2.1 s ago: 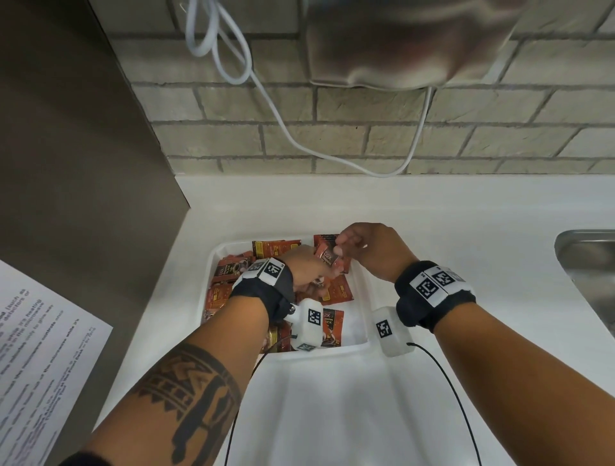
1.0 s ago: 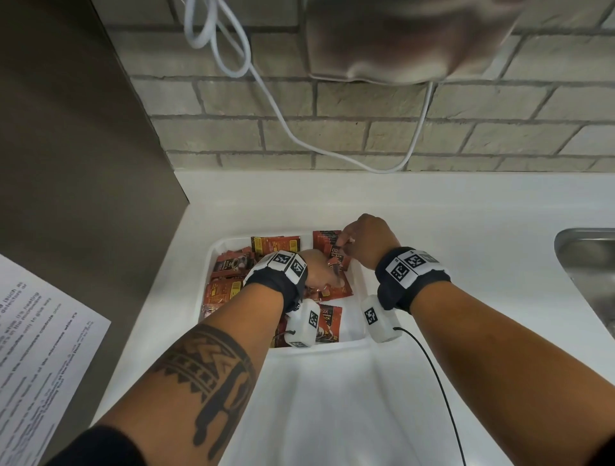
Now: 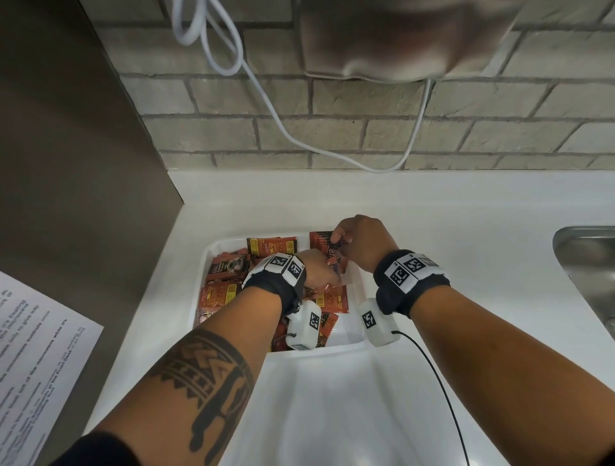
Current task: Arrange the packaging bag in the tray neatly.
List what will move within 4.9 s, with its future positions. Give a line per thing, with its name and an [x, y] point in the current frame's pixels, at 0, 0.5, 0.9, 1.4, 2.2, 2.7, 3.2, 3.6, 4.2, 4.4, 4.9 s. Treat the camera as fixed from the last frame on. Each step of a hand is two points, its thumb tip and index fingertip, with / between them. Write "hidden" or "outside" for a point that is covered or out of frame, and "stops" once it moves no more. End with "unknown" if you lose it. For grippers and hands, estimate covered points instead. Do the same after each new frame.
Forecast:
orange coffee sachet: hidden hidden hidden hidden hidden hidden hidden [330, 246] [336, 259] stops
left hand: [340, 280]/[325, 285] [339, 280]/[325, 284] [340, 281]/[326, 284] [344, 280]/[330, 284] [345, 282]/[328, 287] [342, 282]/[328, 286] [338, 285]/[324, 287] [335, 272]/[340, 259] [332, 291]/[320, 293] [339, 287]/[331, 283] [340, 283]/[330, 282]
right hand: [344, 250]/[333, 245] [350, 251]/[340, 251] [346, 261]/[342, 259] [353, 249]/[346, 251] [348, 251]/[345, 249] [350, 249]/[346, 246] [346, 250]/[345, 245] [339, 246]/[338, 243] [343, 245]/[339, 248] [342, 248]/[334, 258] [340, 253]/[338, 247]

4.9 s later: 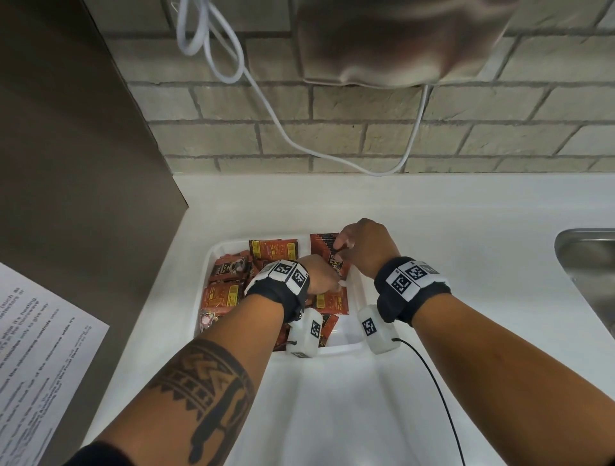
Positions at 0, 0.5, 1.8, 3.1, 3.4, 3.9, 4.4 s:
bunch of orange sachets: [331, 309] [331, 309] [306, 321] [310, 317] [321, 308] [329, 274] [316, 255]
left hand: [340, 284]/[331, 283] [327, 281]/[321, 277] [299, 312]/[292, 296] [297, 297]/[301, 293] [291, 303]/[287, 300] [296, 294]/[289, 291] [317, 225]/[332, 238]
right hand: [340, 255]/[338, 249] [347, 247]/[339, 255] [311, 318]/[313, 299] [316, 324]/[328, 315] [330, 309]/[341, 306] [342, 276]/[348, 271] [324, 255]/[323, 247]

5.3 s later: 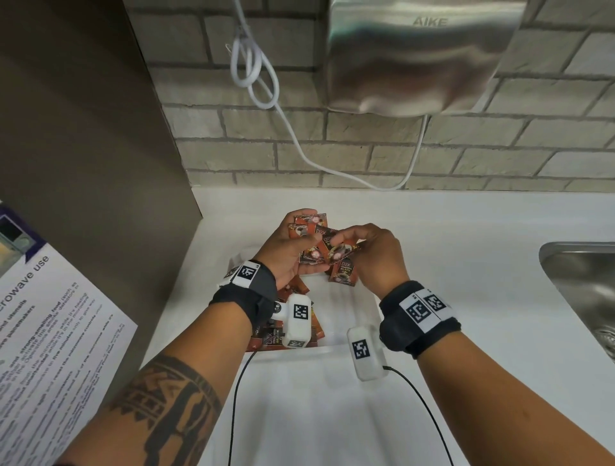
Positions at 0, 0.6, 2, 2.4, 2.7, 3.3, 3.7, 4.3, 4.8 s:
left hand: [321, 238]/[319, 217] [319, 235]/[318, 221] [321, 231]/[320, 223] [328, 243]/[319, 222] [332, 242]/[319, 219] [317, 225]/[317, 215] [303, 220]/[308, 217] [296, 213]/[311, 221] [327, 241]/[327, 226]
right hand: [354, 260]/[332, 242] [328, 249]/[333, 242] [315, 252]/[327, 234] [330, 236]/[337, 226] [317, 272]/[316, 257] [324, 243]/[332, 225] [328, 243]/[331, 230] [341, 243]/[332, 243] [316, 251]/[326, 230]

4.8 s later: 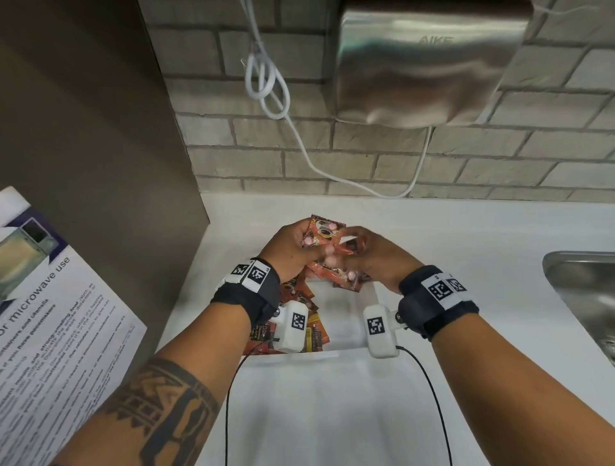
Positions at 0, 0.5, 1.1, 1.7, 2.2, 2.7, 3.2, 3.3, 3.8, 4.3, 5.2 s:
bunch of orange sachets: [329, 243] [312, 238] [318, 233] [313, 231] [331, 249] [338, 253] [341, 264] [340, 266] [330, 236] [321, 244] [311, 277]
left hand: [333, 247]/[333, 232] [311, 227]/[318, 225] [319, 235]/[325, 221] [319, 232]/[317, 230] [329, 262]/[330, 246] [321, 263]/[349, 232] [350, 284]/[366, 224] [348, 283]/[363, 230] [352, 260]/[309, 196] [337, 250]/[340, 233] [325, 284]/[317, 280]
right hand: [323, 257]/[332, 237] [341, 240]/[333, 235] [323, 247]/[336, 235] [347, 232]/[355, 217] [320, 252]/[324, 237] [322, 258]/[313, 257] [325, 251]/[316, 242] [325, 253]/[317, 245] [332, 244]/[327, 247] [343, 236]/[346, 223] [360, 251]/[360, 251]

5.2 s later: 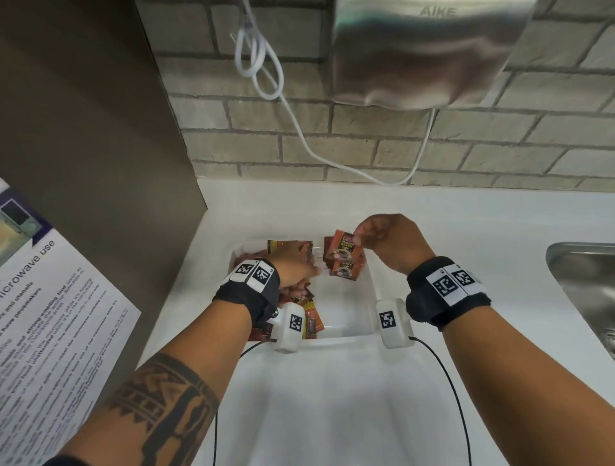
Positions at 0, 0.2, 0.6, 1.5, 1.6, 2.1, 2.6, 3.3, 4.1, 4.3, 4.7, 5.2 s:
bunch of orange sachets: [307, 264] [312, 294] [325, 300] [325, 299] [325, 300] [325, 300] [331, 259] [312, 261] [324, 297] [323, 297] [324, 298] [333, 251]
orange coffee sachet: [346, 247] [347, 262] [348, 267] [348, 265] [347, 265] [347, 266] [353, 270] hidden hidden hidden hidden hidden
left hand: [320, 272]/[312, 267] [331, 289]/[322, 297] [347, 297]/[338, 301] [349, 294]/[341, 299] [349, 293]/[341, 296] [349, 292]/[343, 296] [345, 275]/[344, 264] [314, 263]/[316, 264] [338, 288]/[335, 292] [339, 290]/[336, 292] [340, 290]/[339, 293] [353, 262]/[349, 255]
right hand: [356, 239]/[356, 239] [358, 254]/[356, 252] [359, 260]/[352, 262] [362, 260]/[353, 256] [361, 259]/[353, 256] [358, 259]/[351, 255] [343, 253]/[347, 246] [362, 253]/[361, 254] [360, 257]/[354, 255] [360, 258]/[352, 254] [358, 260]/[352, 254] [350, 247]/[351, 245]

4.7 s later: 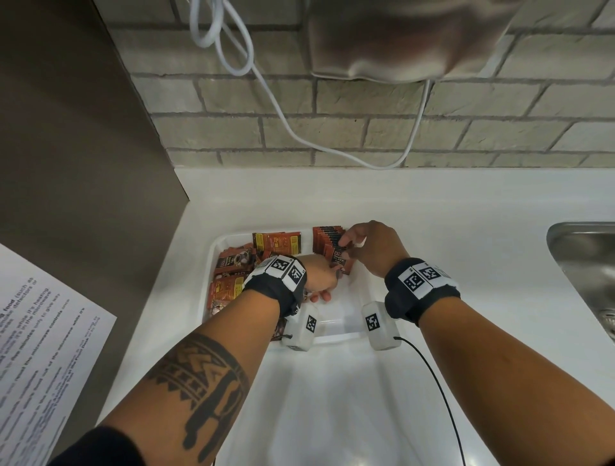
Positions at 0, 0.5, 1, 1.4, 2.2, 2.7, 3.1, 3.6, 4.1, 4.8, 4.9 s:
bunch of orange sachets: [314, 292] [321, 243] [307, 242] [306, 295] [312, 298] [327, 247] [313, 272] [317, 298] [319, 296] [324, 278] [326, 263]
orange coffee sachet: hidden hidden [339, 245] [337, 263] [341, 264] [347, 265] hidden hidden hidden hidden hidden
left hand: [331, 284]/[330, 286] [342, 254]/[338, 247] [327, 259]/[318, 261] [331, 287]/[326, 290] [340, 289]/[333, 292] [345, 260]/[344, 251] [322, 286]/[315, 289] [347, 289]/[328, 296] [348, 288]/[331, 293] [338, 285]/[334, 285] [342, 274]/[340, 269]
right hand: [348, 252]/[342, 245] [340, 238]/[340, 236] [349, 232]/[351, 234] [349, 249]/[346, 251] [350, 252]/[346, 247] [341, 241]/[344, 239] [356, 243]/[353, 248] [355, 251]/[352, 253] [350, 259]/[348, 254] [350, 243]/[350, 244] [341, 247]/[343, 247]

